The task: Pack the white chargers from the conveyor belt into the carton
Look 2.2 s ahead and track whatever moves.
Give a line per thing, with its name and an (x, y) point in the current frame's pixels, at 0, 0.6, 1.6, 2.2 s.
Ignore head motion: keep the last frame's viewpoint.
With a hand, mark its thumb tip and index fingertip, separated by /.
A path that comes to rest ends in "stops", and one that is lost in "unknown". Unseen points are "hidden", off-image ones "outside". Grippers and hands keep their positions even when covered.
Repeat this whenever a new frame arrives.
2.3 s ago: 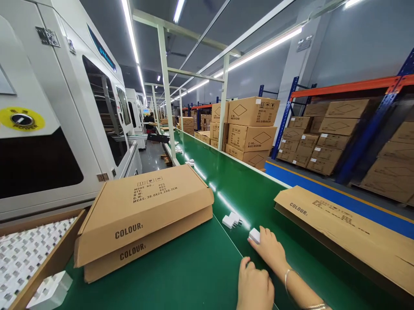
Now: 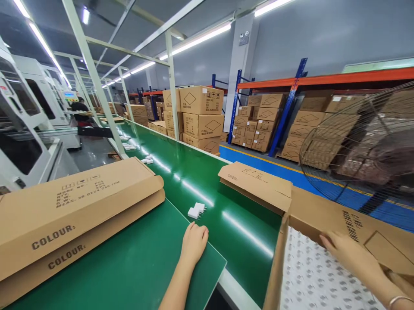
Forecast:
second pair of white chargers: (196, 210) (191, 214) (199, 213) (192, 240)
right hand: (318, 234)/(319, 242) (199, 221)/(199, 217) (209, 221)/(210, 216) (232, 262)/(225, 245)

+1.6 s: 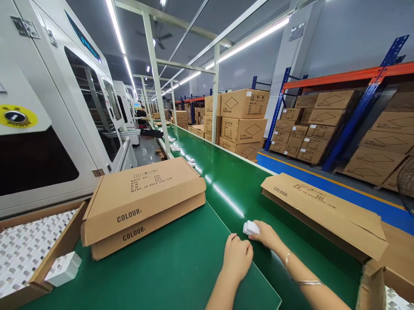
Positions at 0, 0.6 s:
second pair of white chargers: (251, 228) (319, 305)
right hand: (251, 236)/(251, 230) outside/(294, 284)

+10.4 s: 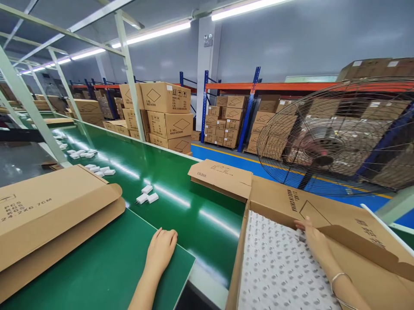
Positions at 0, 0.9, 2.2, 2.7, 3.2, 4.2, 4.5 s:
bunch of three white chargers: (147, 195) (147, 195) (147, 195) (147, 195) (147, 195) (153, 204) (138, 205)
right hand: (306, 218)/(293, 224) (312, 218)/(298, 226) (287, 218)/(283, 227) (287, 217)/(289, 231) unknown

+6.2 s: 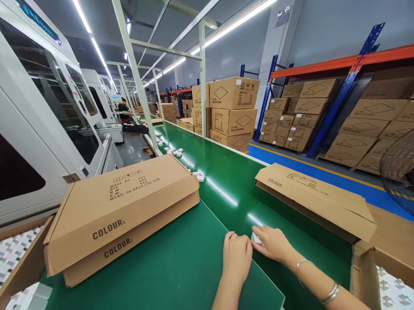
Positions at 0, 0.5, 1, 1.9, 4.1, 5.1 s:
bunch of three white chargers: (257, 238) outside hidden hidden hidden hidden
left hand: (246, 240)/(252, 250) (245, 238)/(253, 248) (247, 238)/(253, 247) (248, 240)/(254, 248) (259, 244)/(262, 247) outside/(327, 296)
right hand: (253, 240)/(253, 235) (299, 247)/(298, 268) (373, 297)/outside outside outside/(410, 279) (289, 302)/(280, 294)

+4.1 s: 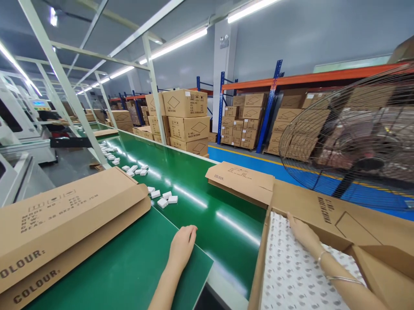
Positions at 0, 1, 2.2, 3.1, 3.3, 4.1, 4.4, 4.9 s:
third pair of white chargers: (170, 197) (170, 197) (170, 197) (164, 202) (165, 205) (232, 254) (266, 246) (307, 227)
left hand: (196, 229)/(200, 232) (234, 282)/(230, 247) (195, 240)/(197, 246) (198, 243)/(200, 243) (198, 242)/(201, 243) (194, 236)/(197, 244) stops
right hand: (287, 212)/(287, 220) (214, 263)/(210, 261) (196, 218)/(194, 213) (172, 210)/(173, 206) (174, 208)/(175, 203) (267, 252)/(248, 252) (281, 245)/(271, 241) (304, 227)/(306, 222)

